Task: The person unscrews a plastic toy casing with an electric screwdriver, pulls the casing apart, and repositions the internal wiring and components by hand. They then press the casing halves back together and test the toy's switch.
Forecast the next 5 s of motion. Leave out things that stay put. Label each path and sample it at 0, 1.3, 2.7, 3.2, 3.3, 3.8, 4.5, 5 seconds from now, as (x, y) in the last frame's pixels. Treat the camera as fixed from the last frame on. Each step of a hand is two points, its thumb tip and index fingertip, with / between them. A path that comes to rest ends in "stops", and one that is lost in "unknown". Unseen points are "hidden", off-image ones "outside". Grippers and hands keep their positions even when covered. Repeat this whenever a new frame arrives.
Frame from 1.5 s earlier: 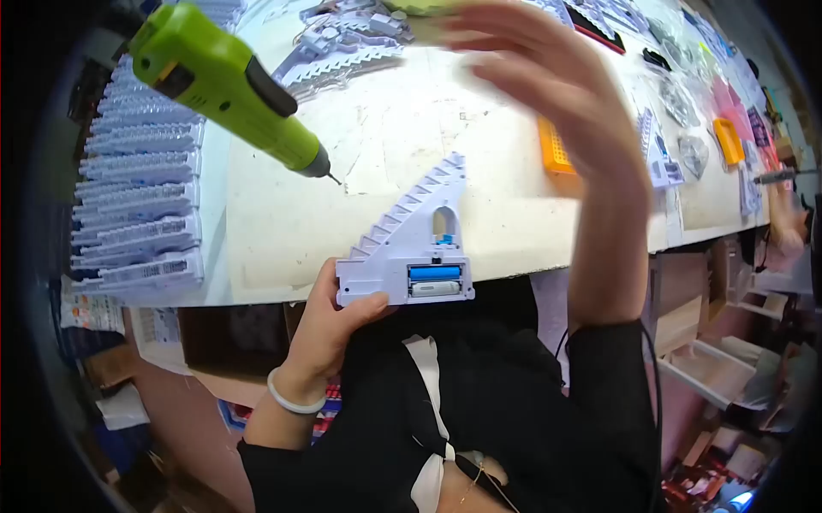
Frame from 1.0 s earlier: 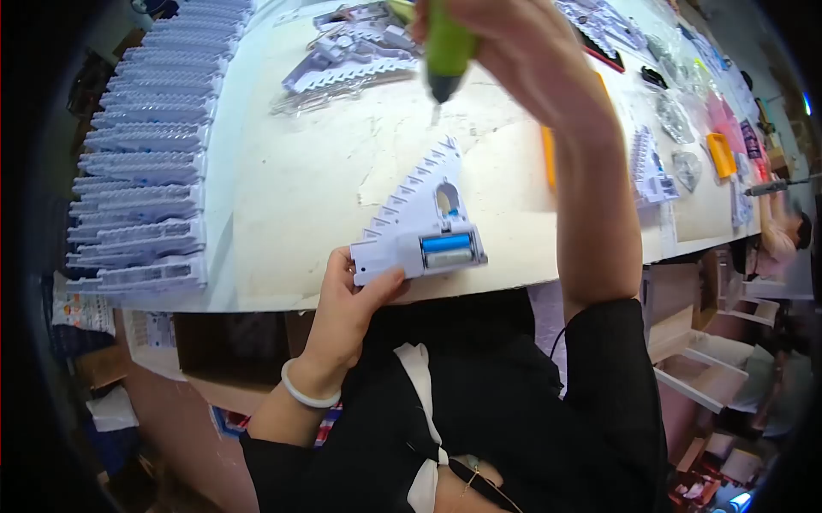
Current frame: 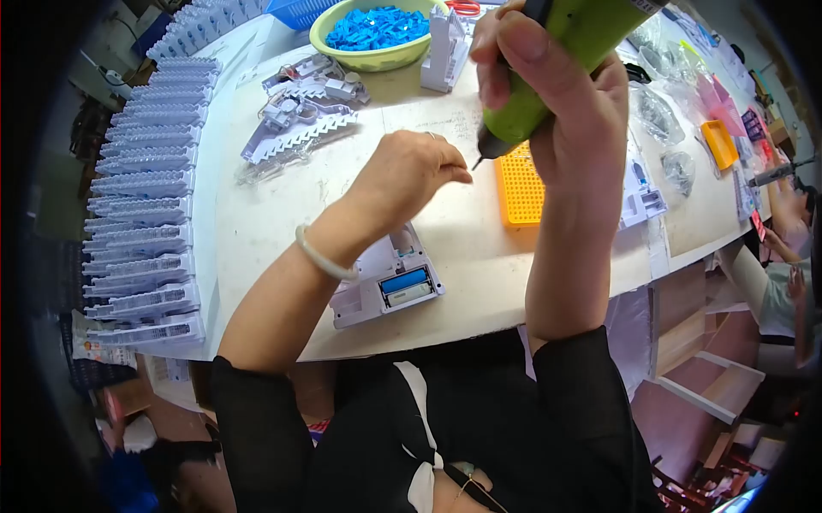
green electric screwdriver: (565, 51) (423, 71) (410, 93) (390, 97) (388, 102) (399, 98) (473, 75) (457, 72)
left hand: (463, 179)/(459, 170) (396, 227)/(392, 215) (395, 229)/(403, 210) (395, 228)/(404, 212) (396, 226)/(405, 211) (396, 229)/(406, 213) (389, 208)/(389, 199) (399, 188)/(390, 186)
right hand: (498, 40)/(501, 17) (381, 86)/(402, 75) (388, 95)/(392, 107) (365, 113)/(377, 117) (357, 122)/(372, 121) (374, 116)/(387, 115) (390, 107)/(399, 96) (396, 110)/(414, 74)

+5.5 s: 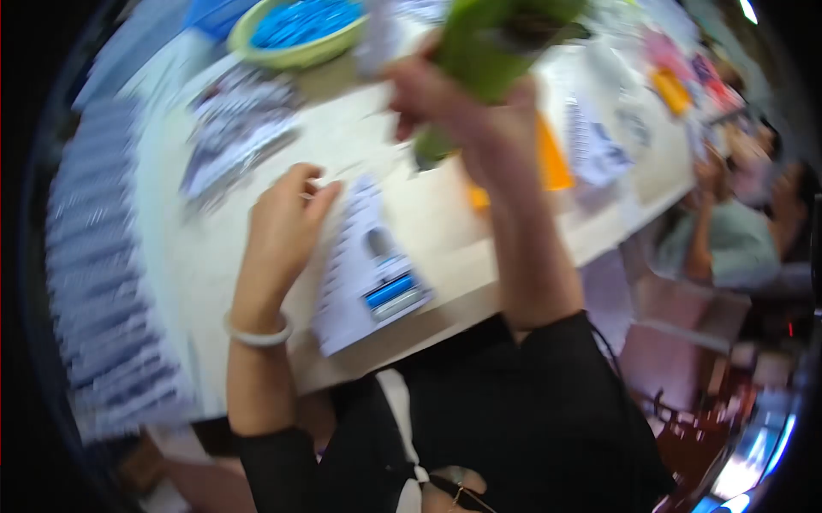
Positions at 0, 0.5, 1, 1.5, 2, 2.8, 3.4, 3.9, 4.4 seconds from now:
green electric screwdriver: (495, 51) (469, 62) (447, 64) (440, 64) (432, 69) (431, 70) (428, 67) (425, 71) (435, 72)
left hand: (336, 189)/(323, 174) (365, 227)/(347, 212) (365, 219)/(370, 209) (366, 219)/(373, 204) stops
right hand: (393, 70)/(395, 67) (367, 84)/(373, 99) (329, 109)/(337, 109) (339, 108)/(352, 107) (342, 101)/(357, 108) (337, 107)/(347, 112) (325, 114)/(341, 116) (320, 129)/(331, 126) (333, 126)/(344, 128)

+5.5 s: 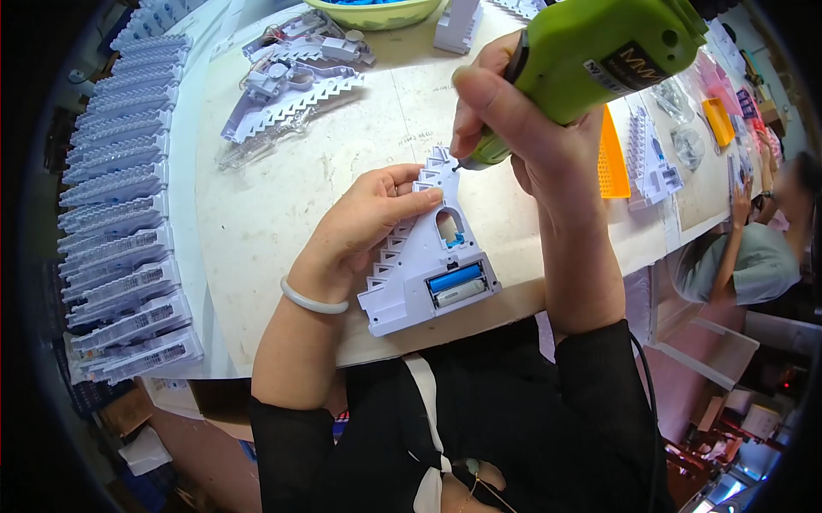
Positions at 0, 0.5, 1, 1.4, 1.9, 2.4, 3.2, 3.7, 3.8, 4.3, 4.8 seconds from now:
white stair-shaped toy casing: (425, 258) (425, 256) (429, 260) (429, 260) (429, 260) (432, 261) (459, 312) (447, 303) (447, 301) (487, 289) (530, 310)
green electric screwdriver: (593, 64) (630, 72) (607, 109) (614, 117) (630, 103) (644, 170) (201, 210) stops
left hand: (444, 193)/(447, 183) (443, 194)/(446, 183) (448, 175)/(443, 143) (459, 133)/(452, 123) (399, 312)/(377, 245) (404, 327)/(379, 271) (455, 356)/(439, 305) (443, 353)/(420, 299) (434, 358)/(408, 301) (444, 349)/(413, 274) (492, 365)/(477, 307)
right hand: (451, 79)/(466, 81) (525, 55)/(527, 68) (613, 45)/(568, 73) (654, 53)/(611, 68) (563, 88)/(559, 87) (562, 191)/(567, 152) (477, 367)/(450, 313) (476, 354)/(455, 296) (490, 324)/(498, 247) (510, 324)/(516, 242) (542, 347)/(562, 267)

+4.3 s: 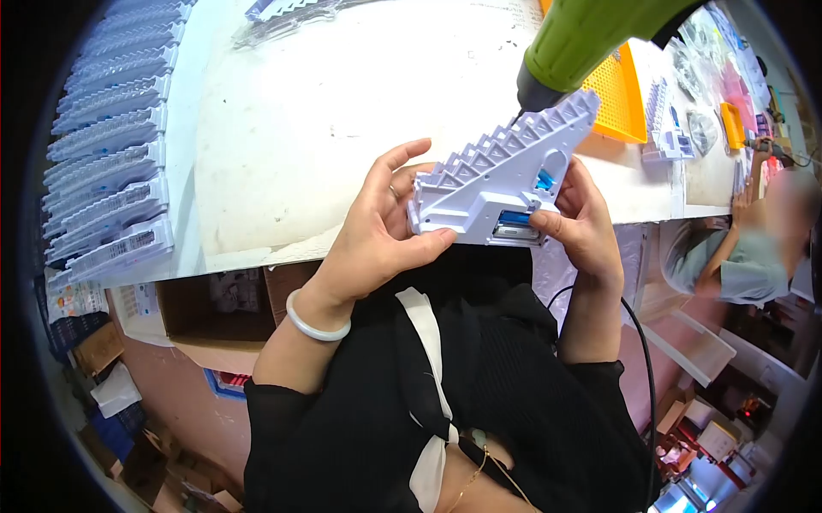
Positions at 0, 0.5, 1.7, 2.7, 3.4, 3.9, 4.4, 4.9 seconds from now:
white stair-shaped toy casing: (505, 183) (546, 219) (507, 215) (437, 155) (432, 153) stops
green electric screwdriver: (591, 32) (591, 32) (591, 32) (568, 39) (670, 64) (653, 62) (648, 67) (657, 71)
left hand: (455, 232)/(429, 149) (504, 263)/(493, 199) (473, 233)/(472, 203) (412, 161)/(403, 148) (407, 164)/(386, 143) (407, 162)/(386, 142) (426, 186)/(413, 149) (440, 206)/(413, 161)
right hand: (528, 220)/(537, 147) (555, 259)/(579, 184) (585, 200)/(570, 157) outside (563, 46)/(596, 9) (519, 58)/(552, 12) (520, 56)/(533, 29) (529, 64)/(539, 39)

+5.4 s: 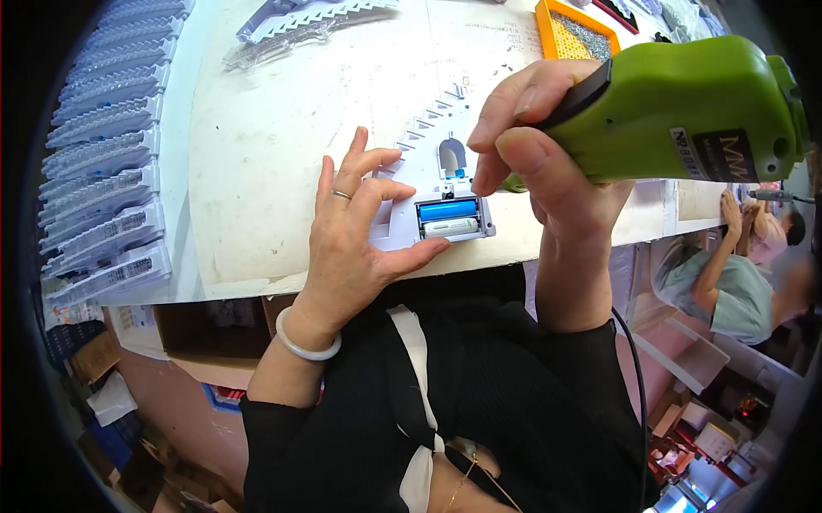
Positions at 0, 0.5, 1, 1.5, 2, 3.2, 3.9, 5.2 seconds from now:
white stair-shaped toy casing: (428, 186) (427, 186) (426, 185) (436, 219) (436, 219) (427, 186) stops
green electric screwdriver: (655, 118) (655, 120) (698, 120) (757, 231) (724, 236) (683, 208) (673, 203) (729, 203)
left hand: (436, 244)/(407, 200) (434, 242)/(406, 198) (434, 241)/(406, 196) (510, 155)/(503, 152) (436, 249)/(435, 217) (419, 250)/(418, 233) stops
right hand: (496, 136)/(520, 109) (505, 123)/(524, 106) (605, 105)/(590, 110) (775, 146)/(748, 89) (678, 222)/(679, 172) (528, 241)/(555, 190) (535, 235)/(554, 180) (650, 193)/(638, 181)

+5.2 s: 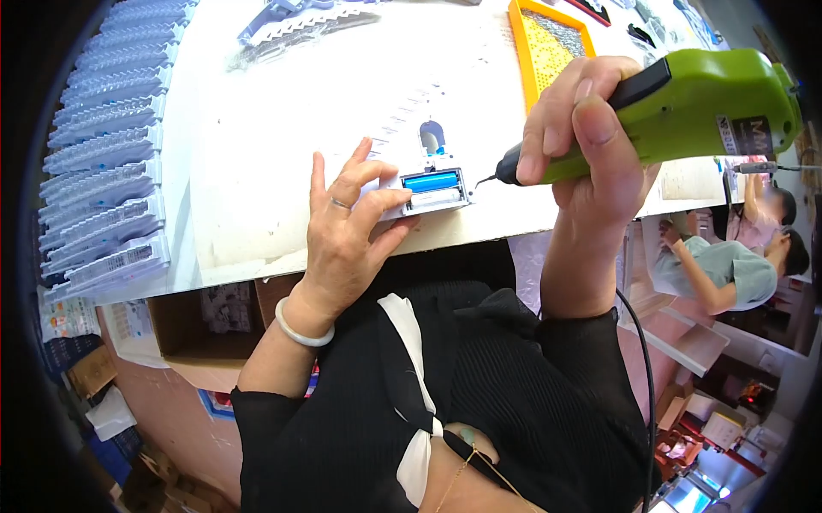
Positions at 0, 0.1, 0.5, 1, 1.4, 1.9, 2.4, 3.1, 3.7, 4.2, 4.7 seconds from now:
white stair-shaped toy casing: (411, 163) (410, 162) (409, 163) (452, 151) (448, 153) (444, 154) (455, 149) (454, 145) (460, 149) (471, 152) (468, 155)
green electric screwdriver: (668, 113) (676, 101) outside (169, 26) stops
left hand: (402, 225)/(406, 199) (400, 225)/(398, 188) (377, 223)/(348, 163) (428, 206)/(413, 143) (430, 205)/(393, 119) (429, 208)/(390, 119) (429, 206)/(396, 117) (430, 206)/(394, 115) (424, 208)/(417, 138) (420, 204)/(432, 149) (433, 212)/(420, 135)
right hand: (581, 100)/(576, 101) (596, 83)/(581, 78) outside (463, 205)/(459, 145) (464, 205)/(456, 155) (462, 200)/(452, 159) (471, 202)/(477, 138) (469, 198)/(461, 147) (492, 215)/(518, 132) (509, 197)/(518, 148) (509, 204)/(521, 152)

